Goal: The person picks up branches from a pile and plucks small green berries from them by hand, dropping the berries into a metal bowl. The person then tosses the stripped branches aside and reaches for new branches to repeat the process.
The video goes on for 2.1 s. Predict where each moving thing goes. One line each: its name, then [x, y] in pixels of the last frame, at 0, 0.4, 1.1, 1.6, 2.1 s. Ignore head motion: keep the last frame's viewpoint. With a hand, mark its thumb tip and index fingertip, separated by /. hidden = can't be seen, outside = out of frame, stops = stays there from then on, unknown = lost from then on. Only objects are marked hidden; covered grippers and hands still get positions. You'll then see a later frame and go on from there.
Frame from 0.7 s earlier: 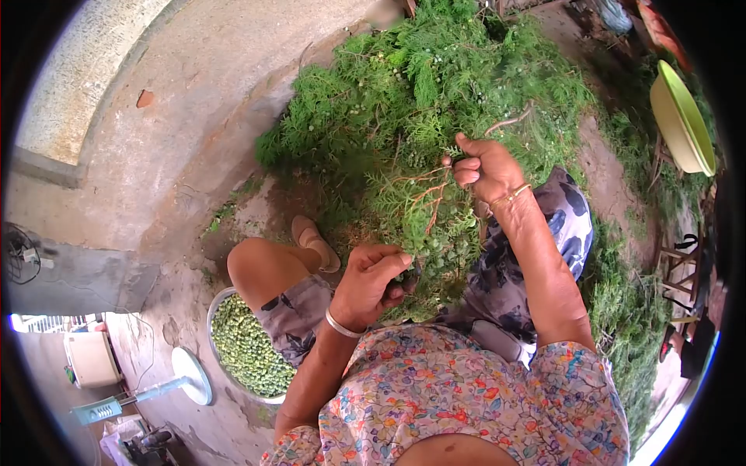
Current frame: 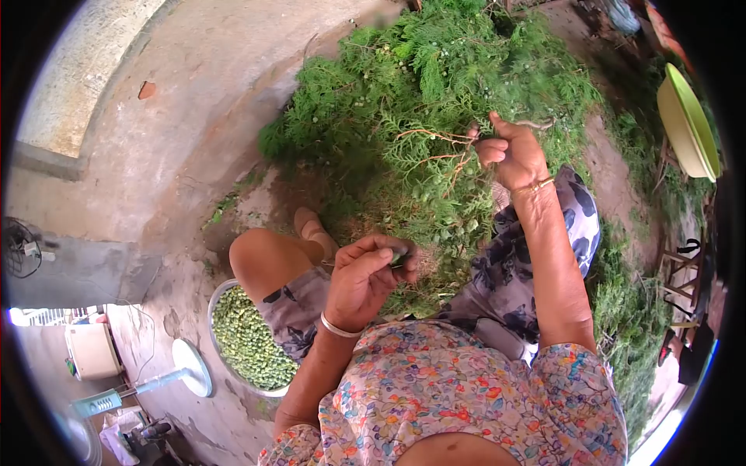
leafy cypress branch with green berries: [457, 165] [457, 171] [466, 157] [455, 176] [455, 182]
left hand: [382, 247]/[399, 245] [414, 208]/[409, 209] [383, 233]/[383, 236] [418, 207]/[417, 208] [449, 207]/[443, 189]
right hand: [493, 115]/[490, 118] [491, 117]/[489, 120] [507, 112]/[507, 111] [486, 119]/[484, 121] [476, 120]/[477, 128]

